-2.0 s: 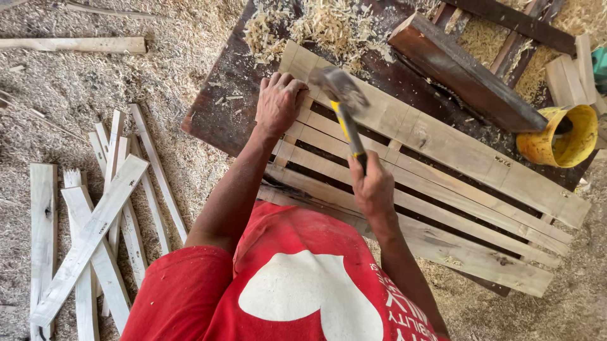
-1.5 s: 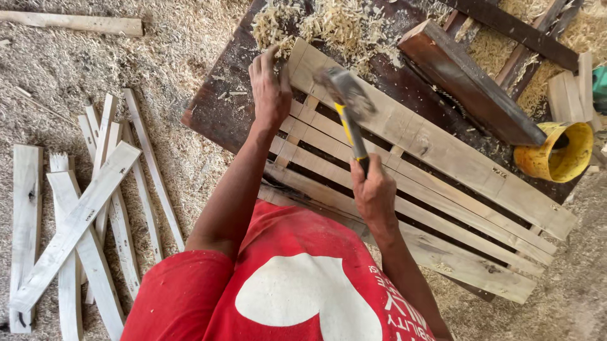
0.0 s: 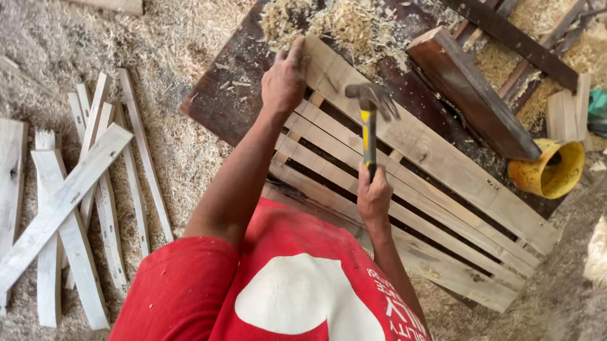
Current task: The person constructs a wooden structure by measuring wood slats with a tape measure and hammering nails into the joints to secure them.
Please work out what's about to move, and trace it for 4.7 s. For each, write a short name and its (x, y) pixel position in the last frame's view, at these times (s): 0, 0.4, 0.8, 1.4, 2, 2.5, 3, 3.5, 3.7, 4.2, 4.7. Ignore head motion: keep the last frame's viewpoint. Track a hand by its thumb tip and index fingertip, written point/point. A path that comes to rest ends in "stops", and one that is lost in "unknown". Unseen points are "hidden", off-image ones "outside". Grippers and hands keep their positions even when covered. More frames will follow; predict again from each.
claw hammer with yellow and black handle: (368, 131) (354, 192) stops
wide pale wooden plank: (427, 150) (427, 150) (421, 149) (423, 136) (425, 145) (423, 139) (422, 148) (424, 157) stops
left hand: (305, 57)/(297, 40) (298, 78)/(295, 57) (300, 82)/(292, 50) (293, 62)/(288, 59) (284, 67)/(278, 49) (299, 66)/(276, 41) (310, 54)/(289, 68) (314, 42)/(298, 65) (309, 43)/(298, 66) (311, 60)/(293, 79) (305, 58)/(292, 74)
right hand: (363, 168)/(368, 171) (370, 203)/(367, 211) (332, 108)/(367, 67) (326, 87)/(361, 53) (336, 108)/(361, 63) (338, 110)/(360, 69) (335, 70)/(352, 72) (342, 58)/(354, 84) (341, 59)/(355, 85) (337, 76)/(350, 83) (358, 187)/(373, 178)

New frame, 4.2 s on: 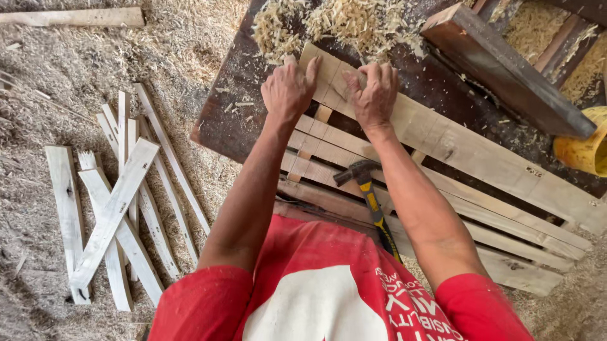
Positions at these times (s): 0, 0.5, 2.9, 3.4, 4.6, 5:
claw hammer with yellow and black handle: (372, 201) (372, 201) (438, 66) (430, 235) (438, 215) (438, 215)
wide pale wooden plank: (451, 144) (450, 142) (447, 146) (470, 133) stops
left hand: (315, 61)/(299, 81) (309, 59)/(297, 76) (305, 64)/(296, 93) (299, 77)/(294, 67) (284, 190)/(268, 186) (255, 251)/(241, 253)
right hand: (346, 73)/(362, 77) (378, 190)/(395, 177) (423, 75)/(441, 60) (423, 247)/(427, 248) outside (598, 135)/(602, 131)

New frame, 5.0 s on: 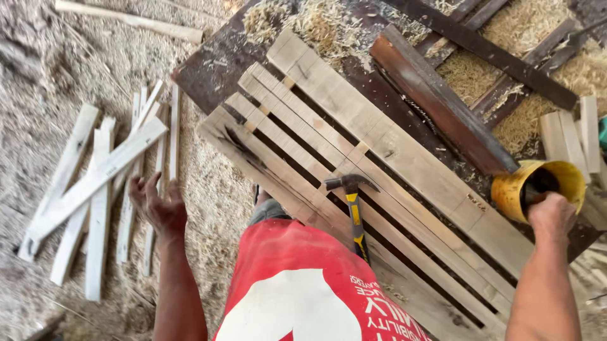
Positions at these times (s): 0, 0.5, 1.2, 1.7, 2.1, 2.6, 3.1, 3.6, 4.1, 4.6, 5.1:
claw hammer with yellow and black handle: (355, 214) (355, 214) (355, 214) (355, 214) (355, 214) (358, 219) (339, 159) (312, 92) (314, 93) (311, 97) (304, 97)
left hand: (176, 180)/(162, 174) (212, 162)/(203, 153) (229, 152)/(224, 142) (323, 188)/(325, 188) (308, 176)/(310, 173) (292, 70)/(291, 69) (300, 70)/(297, 67) (300, 73)/(299, 70) (298, 75)/(297, 72) stops
right hand: (537, 195)/(541, 195) (537, 195)/(541, 194) (546, 195)/(537, 208) (331, 189)/(321, 195) (316, 177)/(313, 187) (346, 235)/(369, 230) (324, 176)/(336, 167) (306, 114)/(321, 91) (307, 115)/(324, 94) (305, 117)/(321, 97) (304, 118)/(316, 97)

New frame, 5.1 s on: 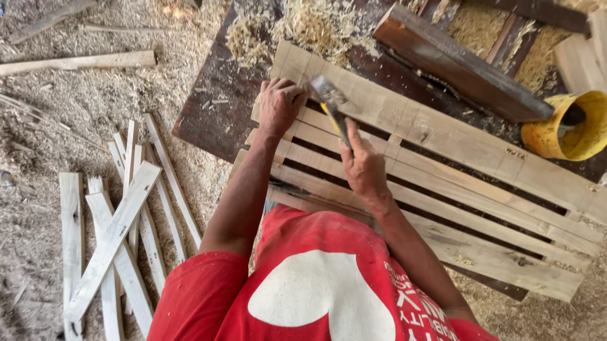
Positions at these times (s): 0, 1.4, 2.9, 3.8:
claw hammer with yellow and black handle: (336, 119) (338, 106) (339, 26) (344, 16)
left hand: (308, 91)/(304, 90) (295, 76)/(278, 52) (290, 81)/(278, 60) (290, 86)/(278, 67)
right hand: (342, 141)/(350, 117) (342, 131)/(352, 110) (357, 54)/(352, 24) (324, 115)/(333, 65)

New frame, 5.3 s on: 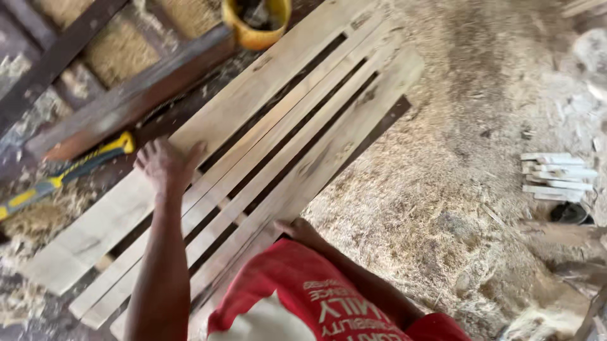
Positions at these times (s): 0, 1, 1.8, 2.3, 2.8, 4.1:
left hand: (209, 142)/(166, 130) (208, 162)/(175, 139) (214, 252)/(189, 245) (222, 270)/(190, 269) (265, 261)/(214, 241) (259, 258)/(217, 243)
right hand: (279, 222)/(281, 223) (283, 222)/(288, 224) (259, 191)/(269, 187) (270, 201)/(274, 190) (293, 227)/(260, 195) outside

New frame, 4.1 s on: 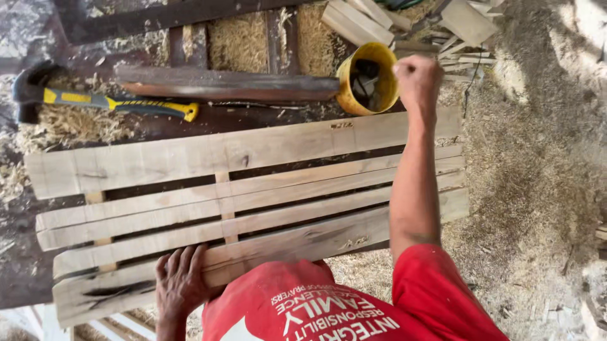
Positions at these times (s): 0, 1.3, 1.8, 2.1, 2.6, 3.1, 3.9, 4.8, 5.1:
claw hammer with yellow and black handle: (83, 99) (83, 99) (83, 99) (83, 99) (83, 99) (83, 99) (83, 99) (88, 105) (50, 182)
left hand: (228, 281)/(203, 244) (229, 285)/(202, 243) (199, 242)/(211, 221) (210, 243)/(221, 233) (214, 256)/(219, 244) (215, 279)/(214, 276) (208, 276)/(214, 265) (194, 319)/(194, 319) (139, 325)/(140, 330)
right hand: (394, 64)/(390, 63) (379, 80)/(385, 77) (244, 208)/(249, 204) (218, 248)/(223, 240) (223, 257)/(232, 248) (227, 292)/(234, 278) (220, 254)/(224, 251) (160, 114)/(159, 102) (162, 221)/(174, 213)

